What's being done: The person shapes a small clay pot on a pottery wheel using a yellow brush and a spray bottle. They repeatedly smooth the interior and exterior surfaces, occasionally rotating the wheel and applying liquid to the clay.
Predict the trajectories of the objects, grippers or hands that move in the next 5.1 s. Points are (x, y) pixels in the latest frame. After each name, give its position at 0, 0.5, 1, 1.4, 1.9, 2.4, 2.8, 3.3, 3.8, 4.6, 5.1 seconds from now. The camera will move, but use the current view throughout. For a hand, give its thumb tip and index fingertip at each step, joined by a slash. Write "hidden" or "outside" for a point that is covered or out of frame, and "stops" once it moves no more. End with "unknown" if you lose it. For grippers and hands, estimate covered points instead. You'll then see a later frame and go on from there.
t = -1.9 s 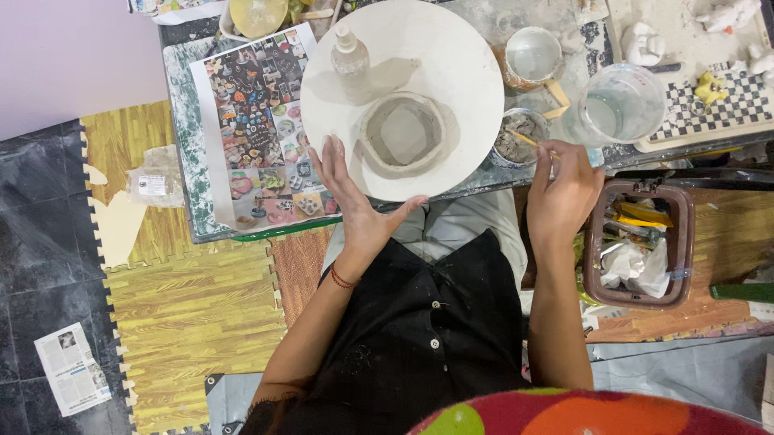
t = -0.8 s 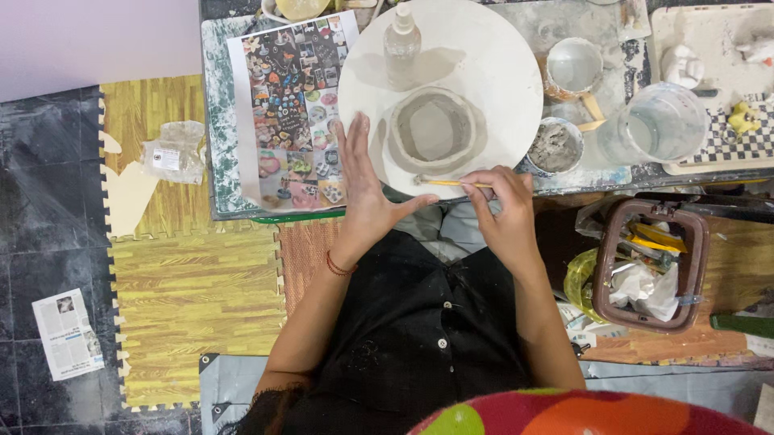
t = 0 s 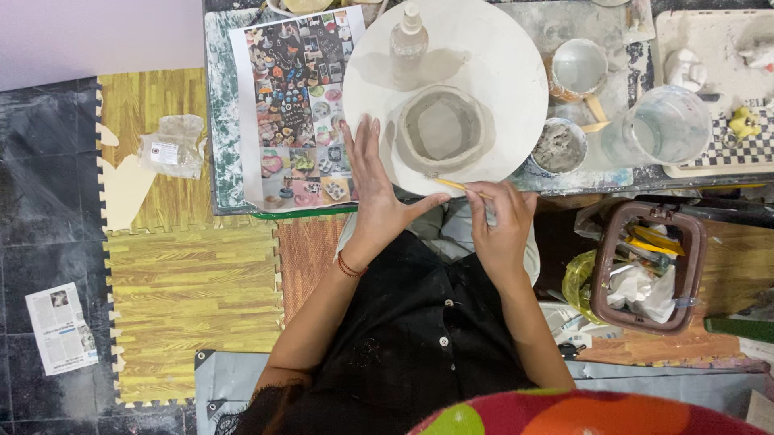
yellow brush: (457, 186) (484, 191) (477, 191) (454, 194) (455, 202) (464, 200) (450, 197) (458, 191) (451, 192) stops
right hand: (470, 195)/(473, 191) (497, 205)/(500, 199) (488, 205)/(493, 203) (465, 211)/(470, 208) (467, 217)/(474, 216) (469, 216)/(476, 213) (459, 214)/(464, 210) (471, 205)/(474, 203) (464, 205)/(469, 203) (469, 205)/(473, 202) (467, 198)/(472, 195)

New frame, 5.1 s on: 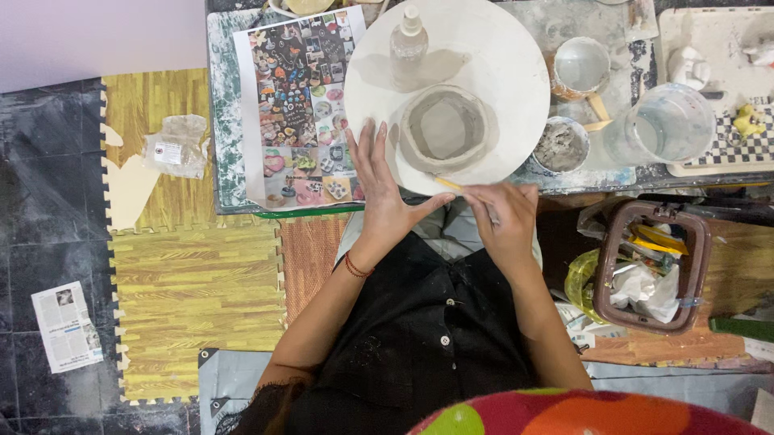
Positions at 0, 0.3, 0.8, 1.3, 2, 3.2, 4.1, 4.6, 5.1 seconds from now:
yellow brush: (453, 185) (466, 180) (463, 193) (492, 192) (486, 191) (462, 191) (510, 178) (516, 173) (496, 178)
right hand: (469, 196)/(474, 193) (478, 185)/(482, 183) (482, 202)/(486, 199) (499, 206)/(508, 205) (507, 195)/(508, 192) (477, 200)/(480, 197) (519, 188)/(525, 185) (524, 180)/(530, 178) (512, 180)/(514, 179)

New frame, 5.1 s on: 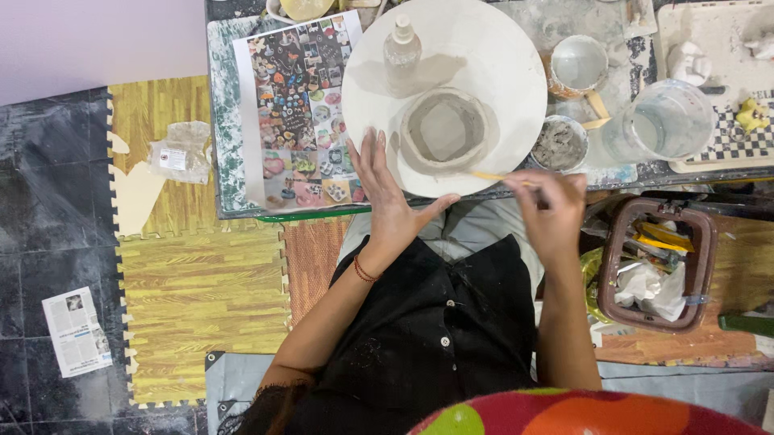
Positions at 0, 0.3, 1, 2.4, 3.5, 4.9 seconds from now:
yellow brush: (493, 178) (495, 187) (497, 191) (492, 187) (512, 168) (469, 187)
right hand: (509, 179)/(511, 179) (514, 192)/(517, 187) (514, 195)/(516, 192) (516, 187)/(518, 187) (527, 164)/(530, 166) (484, 193)/(491, 186)

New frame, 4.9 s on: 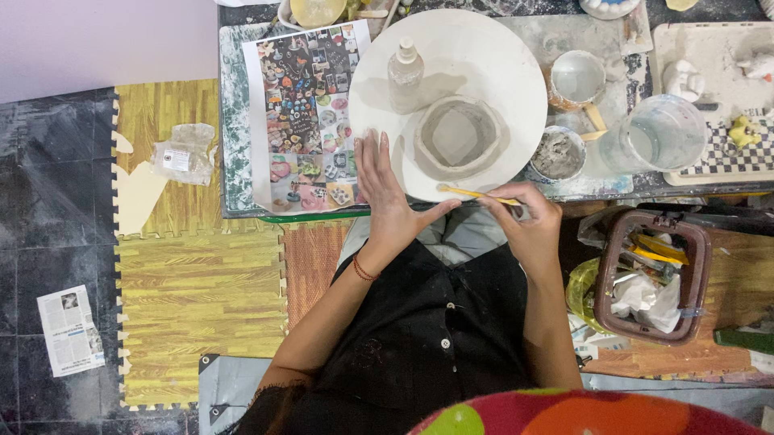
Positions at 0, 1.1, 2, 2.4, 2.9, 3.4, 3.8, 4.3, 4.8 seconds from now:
yellow brush: (472, 193) (476, 178) (500, 185) (515, 171) (503, 169) (502, 170) (485, 176) (486, 184) (501, 185)
clear spray bottle: (405, 75) (410, 58) stops
left hand: (459, 205)/(380, 138) (431, 202)/(364, 112) (432, 204)/(366, 116) (434, 202)/(367, 117) stops
right hand: (486, 199)/(494, 193) (501, 188)/(496, 180) (519, 192)/(519, 185) (533, 184)/(535, 179) (522, 167)/(519, 167) (523, 169)/(520, 168) (509, 179)/(508, 176) (505, 191)/(508, 183) (519, 191)/(522, 185)

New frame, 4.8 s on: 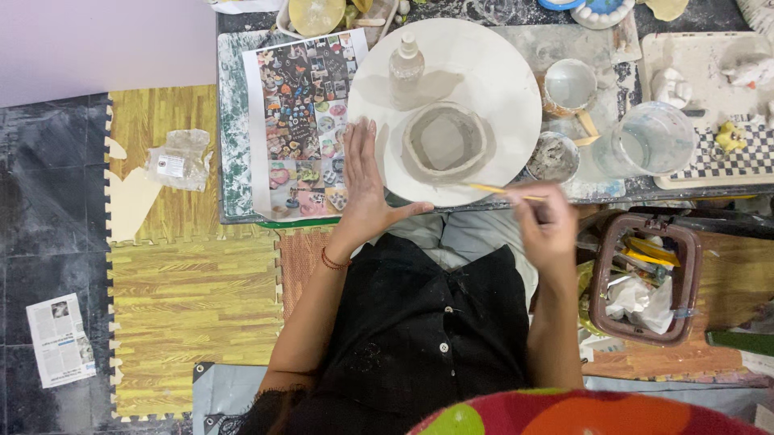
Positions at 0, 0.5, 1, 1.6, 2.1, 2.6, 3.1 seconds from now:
yellow brush: (496, 190) (515, 187) (532, 180) (535, 194) (513, 189) (497, 187) (488, 184)
small gray clay pot: (443, 141) (443, 141) (443, 141) (450, 145) (460, 142) (467, 141) (469, 139)
clear spray bottle: (406, 71) (406, 71) (406, 71) (396, 88) (397, 98) (401, 104) (401, 108)
left hand: (433, 208)/(368, 126) (433, 208)/(371, 128) (433, 207)/(369, 128) (444, 215)/(381, 145) (436, 216)/(404, 161) (439, 220)/(421, 167) (440, 216)/(425, 168)
right hand: (514, 196)/(517, 189) (530, 192)/(532, 189) (547, 189)/(551, 187) (553, 205)/(557, 202) (529, 201)/(531, 196) (523, 196)/(524, 191) (511, 195)/(510, 189)

